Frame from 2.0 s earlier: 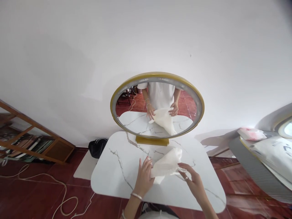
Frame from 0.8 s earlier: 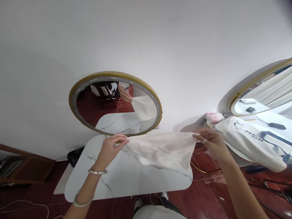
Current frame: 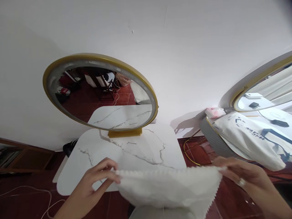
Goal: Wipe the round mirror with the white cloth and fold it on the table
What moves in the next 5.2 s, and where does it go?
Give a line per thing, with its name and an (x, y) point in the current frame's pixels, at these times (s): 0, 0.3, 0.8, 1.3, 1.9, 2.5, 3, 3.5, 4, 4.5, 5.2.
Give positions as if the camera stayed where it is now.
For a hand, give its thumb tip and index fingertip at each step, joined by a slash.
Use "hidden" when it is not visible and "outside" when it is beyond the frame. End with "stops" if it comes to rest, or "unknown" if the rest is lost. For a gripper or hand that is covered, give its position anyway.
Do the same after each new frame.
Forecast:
white cloth with zigzag edges: (170, 190) (161, 165) (158, 155) (155, 148) (157, 148) (159, 156) (160, 140) (159, 158) (159, 158) (140, 160) (132, 161)
left hand: (115, 175)/(118, 185) (134, 139)/(139, 139) (149, 137)/(146, 130) (146, 128)/(145, 128) (157, 131)/(155, 125) (155, 165)/(153, 153) (157, 144)/(154, 136) (147, 154)/(146, 149) (159, 141)/(160, 135) (146, 147)/(146, 137) (149, 145)/(149, 135)
right hand: (220, 170)/(216, 167) (178, 131)/(178, 132) (155, 140)/(156, 133) (152, 130)/(153, 124) (158, 130)/(158, 124) (166, 153)/(167, 142) (166, 136)/(167, 130) unknown

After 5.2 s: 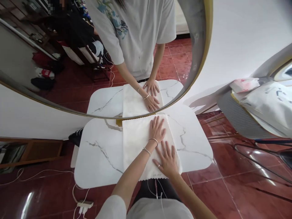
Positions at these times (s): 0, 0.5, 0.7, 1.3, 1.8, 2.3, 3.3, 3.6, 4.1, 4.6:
white cloth with zigzag edges: (149, 147) (131, 151) (117, 153) (114, 150) (114, 135) (112, 140) (108, 159) (107, 141) (109, 163) (143, 155)
left hand: (164, 129)/(163, 119) (145, 132)/(144, 121) (135, 134)/(134, 124) (113, 133)/(112, 125) (110, 122)/(109, 115) (108, 133)/(102, 125) (100, 163)/(97, 152) (99, 141)/(96, 132) (101, 166)/(96, 155) (136, 152)/(133, 141)

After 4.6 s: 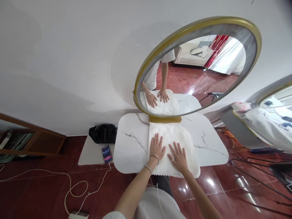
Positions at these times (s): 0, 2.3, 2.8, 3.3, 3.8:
white cloth with zigzag edges: (172, 150) (206, 82) (199, 65) (191, 71) (171, 85)
left hand: (165, 147)/(162, 137) (194, 30)/(182, 38) (176, 24)/(183, 18) (194, 35)/(190, 26) (141, 72)/(140, 64)

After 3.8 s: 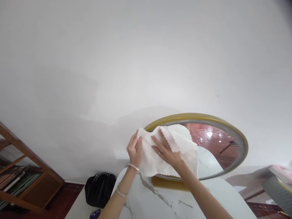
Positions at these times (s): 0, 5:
white cloth with zigzag edges: (168, 151) (231, 133)
left hand: (140, 138)/(140, 130) (248, 129)/(238, 119)

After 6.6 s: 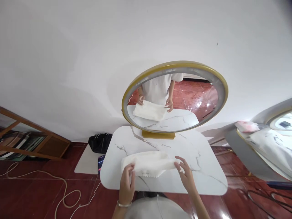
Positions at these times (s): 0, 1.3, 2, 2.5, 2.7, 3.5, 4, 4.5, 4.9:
white cloth with zigzag edges: (150, 164) (152, 176) (146, 174) (146, 174) (147, 174) (146, 178) (150, 188) (155, 186) (165, 179)
left hand: (134, 171)/(136, 167) (134, 177)/(138, 178) (121, 173)/(123, 175) (126, 174)/(124, 177) (126, 177)/(125, 180) (118, 180)/(115, 182) (108, 185)/(108, 183) (113, 176)/(114, 174) (128, 166)/(129, 165)
right hand: (175, 164)/(174, 167) (178, 177)/(177, 176) (174, 171)/(175, 170) (175, 168)/(176, 168) (175, 167)/(176, 167) (182, 171)/(182, 169) (195, 176)/(197, 172) (209, 177)/(211, 173) (216, 174)/(218, 172)

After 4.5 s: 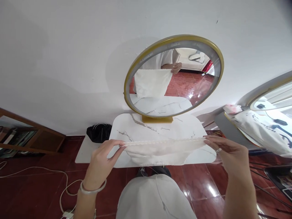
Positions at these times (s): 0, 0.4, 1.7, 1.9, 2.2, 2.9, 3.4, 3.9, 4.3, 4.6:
white cloth with zigzag edges: (162, 151) (170, 147) (227, 139) (232, 139) (193, 139) (186, 137) (185, 132) (187, 132) (188, 128) (189, 141)
left hand: (124, 147)/(125, 146) (136, 139)/(136, 139) (195, 142)/(193, 145) (190, 123)/(192, 128) (172, 121)/(173, 120) (177, 122)/(173, 117) (181, 120)/(178, 117) (183, 126)/(183, 119) (186, 130)/(186, 123) (189, 156)/(186, 144)

